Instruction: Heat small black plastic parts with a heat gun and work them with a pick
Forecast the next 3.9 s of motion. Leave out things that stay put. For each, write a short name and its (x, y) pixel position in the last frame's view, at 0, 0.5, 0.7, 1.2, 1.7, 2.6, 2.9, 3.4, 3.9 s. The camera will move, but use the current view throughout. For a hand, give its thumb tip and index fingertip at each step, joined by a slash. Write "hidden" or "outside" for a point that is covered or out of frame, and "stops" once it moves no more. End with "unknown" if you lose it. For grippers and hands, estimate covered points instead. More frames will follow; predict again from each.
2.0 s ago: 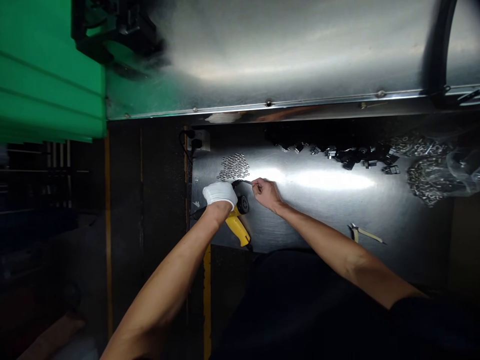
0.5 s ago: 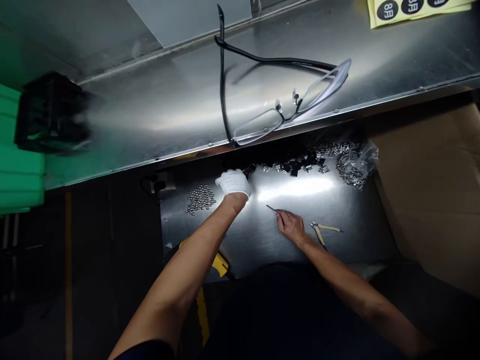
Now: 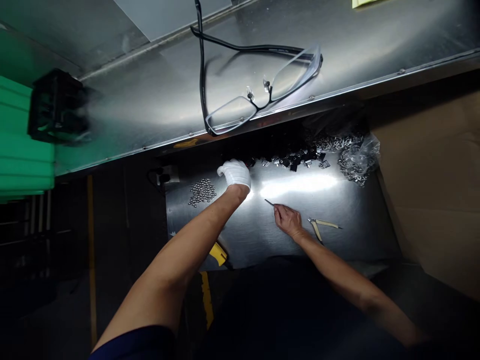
black and red pliers: hidden hidden (237, 200) (219, 291) (215, 321) (209, 350) (213, 342) (213, 345) (212, 355)
L-shaped metal pick: (271, 204) (273, 205) (271, 214) (260, 229) stops
small black plastic part: hidden (251, 184) (251, 184) (253, 198) (221, 280) (217, 325) (217, 317) (217, 318) (213, 325)
right hand: (272, 212)/(273, 206) (271, 212)/(272, 206) (268, 211)/(268, 204) (244, 198)/(244, 192) (221, 281)/(216, 271) (221, 347)/(201, 331) (217, 339)/(201, 322) (217, 340)/(201, 324) (216, 346)/(195, 335)

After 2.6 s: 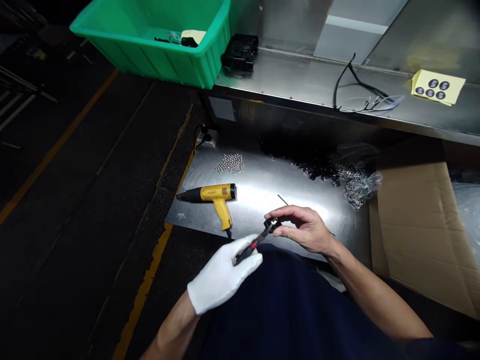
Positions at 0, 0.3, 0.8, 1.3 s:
left hand: (263, 253)/(262, 260) (259, 257)/(262, 238) (260, 258)/(264, 241) (262, 259)/(265, 262)

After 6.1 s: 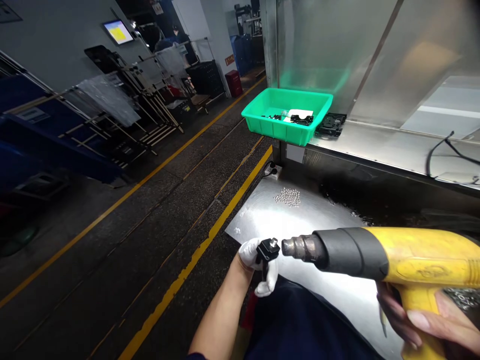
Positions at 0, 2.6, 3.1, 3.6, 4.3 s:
black and red pliers: (263, 264) hidden hidden hidden (267, 240)
small black plastic part: (269, 249) hidden hidden hidden (282, 241)
small silver metal insert: (274, 244) hidden hidden hidden (284, 235)

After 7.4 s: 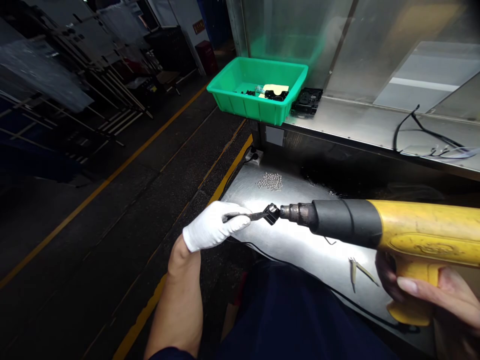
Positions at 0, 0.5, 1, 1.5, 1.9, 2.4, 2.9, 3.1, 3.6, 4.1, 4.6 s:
yellow heat gun: (400, 229) (404, 226) (402, 227) (403, 228) (404, 229) (404, 228) (403, 226) (403, 226) (405, 228) (405, 230) (432, 238)
black and red pliers: (251, 216) (253, 215) (253, 214) (254, 215) (254, 215) (254, 214) (255, 213) (255, 213) (256, 214) (254, 215) (260, 208)
small black plastic part: (271, 213) (274, 211) (275, 211) (276, 211) (277, 211) (277, 211) (277, 210) (277, 210) (278, 210) (276, 211) (279, 193)
small silver metal insert: (273, 208) (276, 206) (277, 206) (277, 206) (278, 205) (278, 206) (278, 204) (279, 204) (279, 205) (277, 205) (281, 191)
left hand: (251, 221)/(249, 224) (255, 219)/(256, 217) (254, 220)/(257, 216) (256, 220)/(258, 216) (256, 219)/(257, 218) (256, 219)/(258, 217) (257, 218)/(258, 217) (256, 217)/(259, 216) (257, 217)/(259, 218) (255, 218)/(258, 217) (263, 213)/(258, 207)
right hand: (400, 272)/(404, 288) (401, 270)/(400, 281) (401, 267)/(401, 278) (401, 268)/(402, 280) (401, 268)/(404, 281) (403, 268)/(405, 280) (402, 271)/(406, 279) (401, 269)/(405, 280) (400, 269)/(407, 281) (403, 272)/(405, 286) (415, 283)/(396, 266)

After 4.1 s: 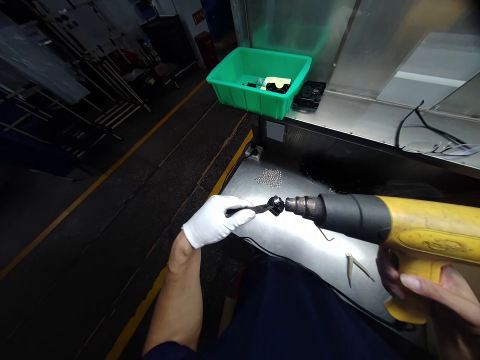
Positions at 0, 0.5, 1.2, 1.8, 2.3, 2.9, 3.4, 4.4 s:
yellow heat gun: (406, 225) (432, 235) (419, 225) (421, 226) (421, 226) (366, 204) (264, 201) (257, 198)
black and red pliers: (253, 209) (259, 202) (265, 198) (266, 196) (266, 197) (247, 199) (207, 219) (249, 223)
L-shaped metal pick: (324, 234) (324, 234) (324, 234) (324, 234) (324, 234) (324, 234) (324, 234) (314, 223)
small black plastic part: (275, 206) (278, 188) (282, 182) (282, 181) (281, 180) (259, 183) (220, 202) (261, 210)
small silver metal insert: (277, 200) (281, 186) (286, 181) (287, 178) (287, 179) (260, 181) (218, 201) (259, 208)
left hand: (254, 213)/(257, 212) (262, 208)/(257, 201) (270, 203)/(260, 194) (270, 202)/(260, 193) (270, 202)/(258, 194) (249, 206)/(245, 200) (207, 222)/(210, 217) (250, 224)/(254, 221)
right hand: (401, 267)/(403, 280) (413, 278)/(394, 261) (402, 272)/(386, 264) (403, 272)/(383, 249) (408, 278)/(384, 250) (349, 234)/(343, 224) (257, 212)/(257, 212) (312, 225)/(315, 221)

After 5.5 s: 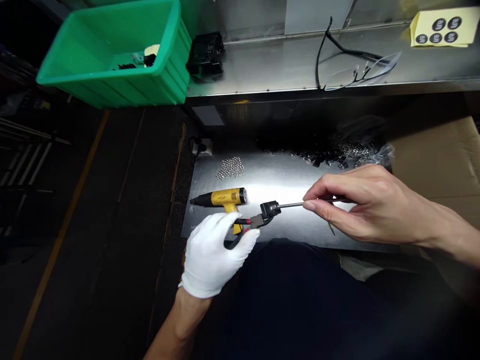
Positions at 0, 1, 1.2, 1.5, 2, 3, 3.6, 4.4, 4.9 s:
black and red pliers: (248, 222) (253, 226) (253, 225) (251, 222) (256, 229) (259, 240) (259, 238) (261, 218) (277, 220)
L-shaped metal pick: (296, 204) (296, 211) (294, 209) (293, 206) (302, 215) (307, 221) (298, 220) (304, 202) (333, 213)
small black plastic part: (270, 210) (274, 213) (272, 211) (269, 207) (276, 217) (281, 229) (280, 227) (272, 208) (288, 212)
small silver metal insert: (275, 208) hidden hidden hidden hidden (286, 225) (282, 224) (289, 200) (314, 207)
left hand: (251, 229)/(242, 218) (254, 231)/(242, 228) (255, 230)/(244, 228) (253, 228)/(245, 224) (257, 235)/(249, 231) (260, 244)/(254, 241) (260, 242)/(258, 241) (259, 222)/(261, 234) (277, 225)/(279, 235)
right hand: (315, 207)/(310, 209) (314, 212)/(309, 215) (313, 209)/(308, 213) (312, 210)/(309, 215) (319, 214)/(310, 217) (314, 221)/(315, 222) (306, 218)/(309, 221) (311, 204)/(315, 211) (338, 216)/(335, 223)

